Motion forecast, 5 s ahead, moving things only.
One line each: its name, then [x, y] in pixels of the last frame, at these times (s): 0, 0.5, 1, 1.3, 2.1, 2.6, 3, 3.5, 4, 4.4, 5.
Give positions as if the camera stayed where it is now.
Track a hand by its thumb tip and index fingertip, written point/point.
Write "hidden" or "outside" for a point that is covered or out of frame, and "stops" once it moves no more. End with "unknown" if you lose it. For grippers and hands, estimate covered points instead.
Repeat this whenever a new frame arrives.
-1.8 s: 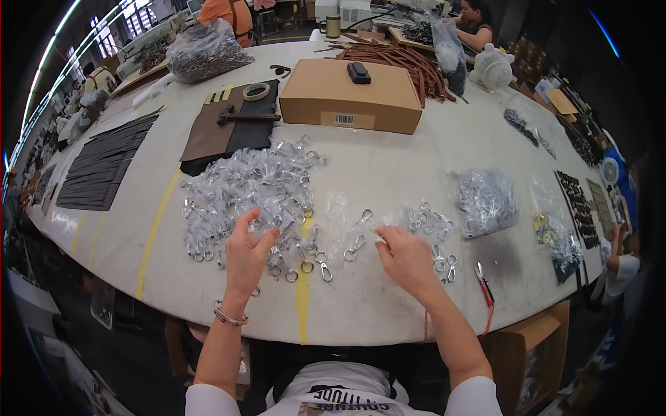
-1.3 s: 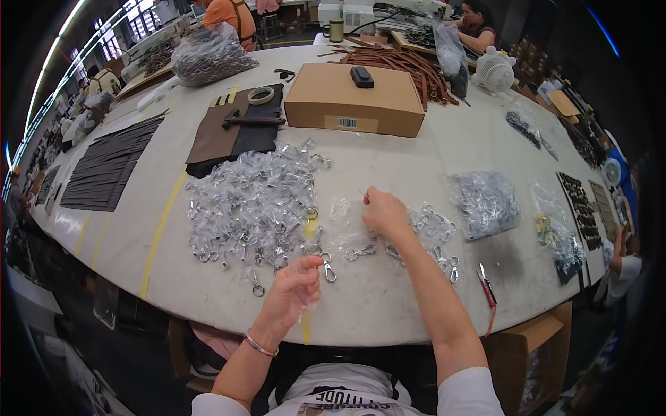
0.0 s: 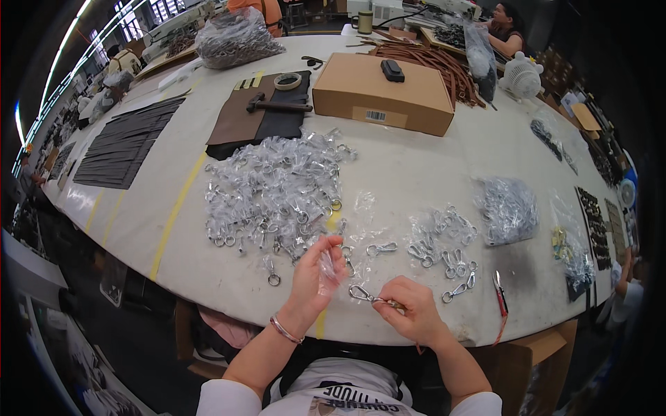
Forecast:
wooden-handled awl with orange cord: [394, 305] [400, 298] [400, 301] [406, 312] [393, 321] [394, 318] [392, 318] [392, 298] [399, 287] [395, 294] [399, 289]
silver snap hook: [365, 296] [363, 283] [369, 282] [378, 292] [371, 299] [374, 295] [371, 296] [368, 284] [366, 283] [365, 285] [355, 292]
small clear plastic bag: [329, 266] [341, 278] [342, 264] [334, 256] [342, 262] [345, 262] [345, 262] [353, 270] [353, 269] [356, 276] [363, 286]
left hand: [324, 238]/[338, 241] [325, 245]/[339, 250] [341, 263]/[352, 261] [341, 263]/[345, 267] [340, 266]/[348, 273] [341, 267]/[350, 279] [341, 267]/[350, 279] [353, 277]/[360, 278] [355, 284]/[363, 275] [356, 291]/[364, 283] [354, 294]/[358, 293]
right hand: [378, 306]/[382, 300] [369, 300]/[371, 297] [378, 293]/[374, 294] [388, 306]/[392, 303] [383, 312]/[389, 312] [384, 310]/[394, 312] [383, 311]/[389, 311] [377, 294]/[380, 284] [377, 285]/[372, 283] [377, 288]/[373, 288] [390, 275]/[374, 268]

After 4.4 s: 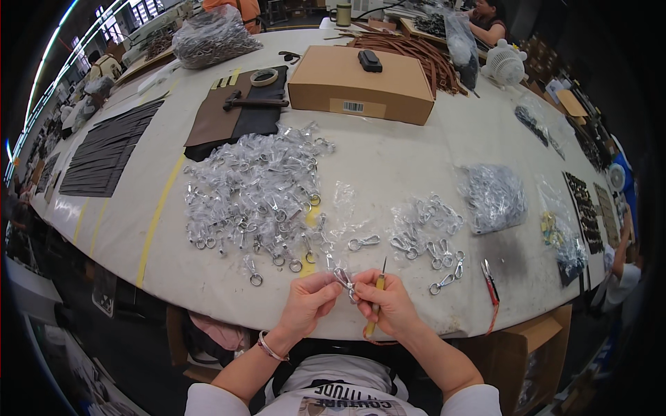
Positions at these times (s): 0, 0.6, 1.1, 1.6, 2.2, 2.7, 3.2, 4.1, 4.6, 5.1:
wooden-handled awl with orange cord: [379, 289] [383, 284] [367, 293] [371, 289] [354, 282] [343, 265] [345, 242] [336, 245] [365, 250] [377, 324]
silver snap hook: [347, 282] [337, 289] [338, 284] [337, 277] [335, 282] [325, 276] hidden hidden hidden hidden
silver snap hook: [330, 257] [330, 257] [330, 257] [330, 257] [330, 257] [330, 257] [330, 257] [333, 250] [347, 252] [331, 303]
small clear plastic bag: [338, 272] [345, 282] [337, 285] [336, 277] [334, 283] [325, 278] hidden hidden hidden hidden
small clear plastic bag: hidden hidden hidden hidden hidden hidden hidden [284, 273] [294, 270] [318, 273]
left hand: [339, 287]/[347, 279] [336, 291]/[341, 289] [335, 288]/[335, 285] [337, 282]/[345, 279] [347, 294]/[341, 257] [330, 287]/[333, 286] [278, 259]/[275, 260] [284, 255]/[290, 254] [289, 254]/[298, 255] [313, 252]/[323, 256]
right hand: [360, 284]/[356, 283] [372, 270]/[356, 263] [356, 294]/[335, 271] [359, 281]/[347, 259] [340, 286]/[347, 285] [338, 274]/[345, 271] [338, 251]/[344, 242] [344, 253]/[337, 239] [353, 260]/[354, 247] [353, 309]/[354, 306]

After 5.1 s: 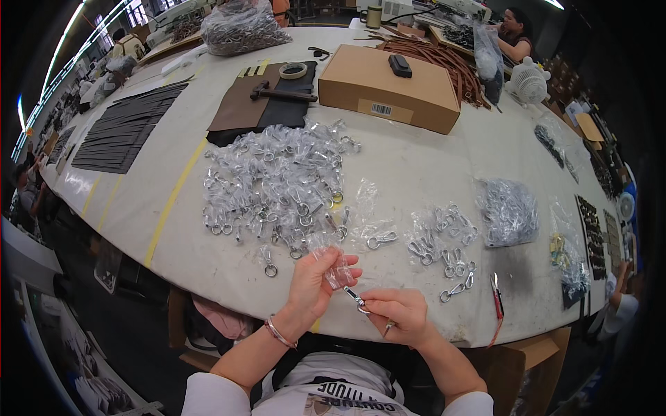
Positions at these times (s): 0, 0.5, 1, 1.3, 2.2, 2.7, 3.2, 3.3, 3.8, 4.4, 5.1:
wooden-handled awl with orange cord: [389, 324] [406, 288] [403, 285] [402, 286] [398, 285] [401, 284] [404, 282] [407, 281] [388, 310] [393, 284] [397, 286]
silver snap hook: [356, 298] [368, 273] [365, 274] [365, 274] [364, 270] [370, 268] [371, 270] [374, 268] [364, 280] [357, 286] [360, 275]
small clear plastic bag: [334, 269] [338, 261] [339, 260] [339, 260] [337, 263] [348, 264] [349, 268] [351, 264] [352, 274] [357, 283] [353, 274]
left hand: [332, 248]/[341, 253] [329, 246]/[343, 244] [324, 242]/[342, 244] [323, 242]/[341, 243] [333, 252]/[341, 250] [342, 254]/[352, 253] [355, 267]/[363, 266] [353, 267]/[362, 266] [353, 274]/[363, 273] [353, 289]/[355, 292] [354, 283]/[362, 282]
right hand: [366, 308]/[369, 305] [380, 281]/[386, 279] [380, 278]/[385, 278] [379, 279]/[384, 279] [373, 277]/[379, 279] [376, 276]/[382, 278] [379, 274]/[386, 276] [381, 273]/[388, 275] [370, 292]/[371, 291] [379, 279]/[362, 262] [374, 282]/[365, 259]

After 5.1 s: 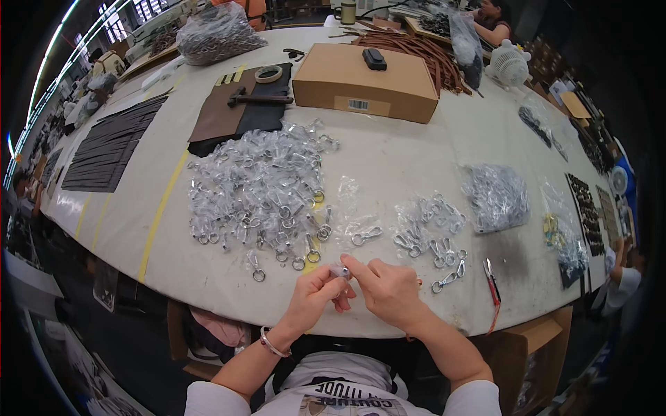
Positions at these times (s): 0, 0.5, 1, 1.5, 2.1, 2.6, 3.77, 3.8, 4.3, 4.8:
wooden-handled awl with orange cord: [385, 281] [371, 288] [391, 247] [393, 254] [391, 254] [382, 253] [388, 259] [388, 259] [384, 270] [377, 284]
silver snap hook: [340, 274] [337, 278] [308, 254] hidden hidden hidden hidden hidden hidden hidden
silver snap hook: [366, 236] [366, 236] [364, 239] [373, 245] [355, 255] [356, 261] [359, 268] [359, 268] [362, 271] [338, 274]
small clear plastic bag: [339, 272] [337, 278] [306, 253] hidden hidden hidden hidden hidden hidden hidden
small clear plastic bag: [356, 225] [356, 225] [356, 225] [360, 242] [348, 275] [351, 278] [357, 278] [356, 278] [360, 275] [346, 274]
left hand: [341, 281]/[349, 280] [331, 283]/[333, 280] [312, 258]/[306, 239] [363, 256]/[357, 225] [348, 264]/[357, 249] [349, 270]/[356, 264] [347, 264]/[357, 275] [348, 264]/[358, 275] [357, 274]/[364, 278] [341, 273]/[346, 273]
right hand: [362, 279]/[350, 257] [354, 283]/[350, 262] [375, 250]/[374, 246] [384, 250]/[380, 241] [370, 250]/[367, 243] [362, 250]/[363, 244] [364, 266]/[360, 258] [364, 265]/[359, 258] [365, 264]/[365, 258] [375, 282]/[356, 254]

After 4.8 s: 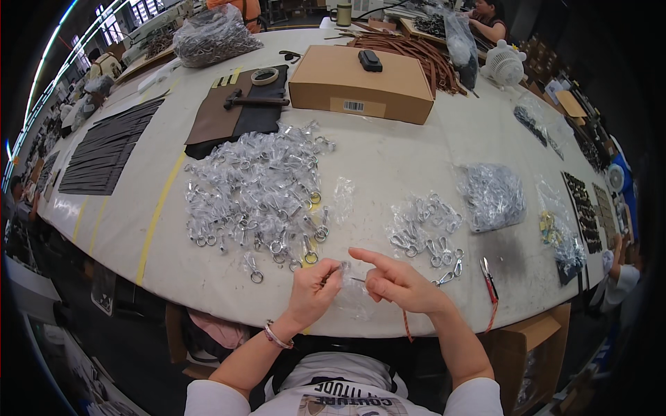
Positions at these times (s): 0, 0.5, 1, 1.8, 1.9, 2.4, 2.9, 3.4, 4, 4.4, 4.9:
wooden-handled awl with orange cord: [375, 284] [374, 276] [399, 269] [441, 294] [438, 293] [452, 304] [442, 303] [403, 278] [380, 299] [375, 314] [368, 303]
silver snap hook: [335, 275] [343, 264] [273, 199] hidden hidden hidden hidden hidden hidden hidden hidden
silver snap hook: [444, 279] [444, 279] [444, 279] [432, 280] [429, 281] [409, 300] [399, 303] [378, 285] [360, 265] [346, 283] [346, 288]
small clear plastic bag: [343, 275] [344, 265] [273, 199] hidden hidden hidden hidden hidden hidden hidden hidden
small clear plastic bag: [343, 190] [343, 190] [343, 190] [360, 262] [354, 282] [350, 300] [357, 310] [365, 290] [351, 263] [345, 276] [346, 290]
left hand: [338, 273]/[344, 273] [341, 270]/[346, 277] [292, 206]/[279, 201] [350, 244]/[353, 245] [350, 258]/[354, 258] [346, 289]/[345, 282] [356, 305]/[353, 297] [361, 294]/[358, 286] [355, 277]/[358, 250] [339, 281]/[352, 272] [343, 286]/[347, 287]
right hand: [372, 282]/[353, 255] [359, 268]/[350, 250] [375, 267]/[378, 249] [425, 294]/[424, 289] [425, 292]/[423, 286] [426, 304]/[427, 286] [422, 305]/[409, 288] [385, 292]/[380, 271] [377, 272]/[373, 281] [363, 294]/[347, 303] [362, 296]/[342, 274]

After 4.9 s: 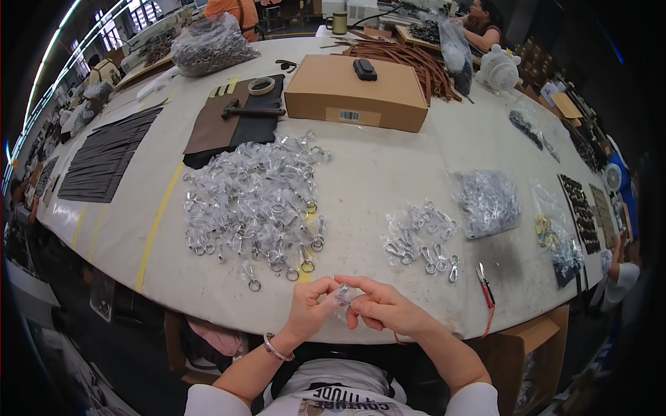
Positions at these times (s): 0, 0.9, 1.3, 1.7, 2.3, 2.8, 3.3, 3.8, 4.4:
wooden-handled awl with orange cord: [364, 310] [383, 282] [465, 258] [471, 266] [411, 297] [401, 308] [388, 329] [387, 314] [375, 327]
silver snap hook: [342, 295] [332, 262] [307, 259] stops
silver snap hook: [454, 269] [454, 269] [459, 272] [465, 277] [383, 291] [368, 292] [361, 300] [364, 287] [352, 295]
small clear plastic bag: [342, 297] [331, 258] [319, 257] [305, 256] stops
small clear plastic bag: hidden [346, 311] [349, 303] [352, 296] [350, 300] [342, 294] [347, 289] [353, 295] [350, 296]
left hand: [340, 293]/[344, 295] [324, 262]/[332, 267] [328, 285]/[325, 268] [352, 307]/[354, 297] [355, 296]/[358, 297] [341, 276]/[349, 281] [337, 271]/[349, 276] [343, 279]/[359, 286] [351, 295]/[357, 300]
right hand: [358, 303]/[339, 282] [380, 283]/[380, 260] [458, 264]/[461, 252] [463, 272]/[466, 264] [393, 291]/[397, 288] [381, 302]/[390, 302] [375, 314]/[380, 314] [374, 302]/[378, 300] [356, 327]/[358, 324]

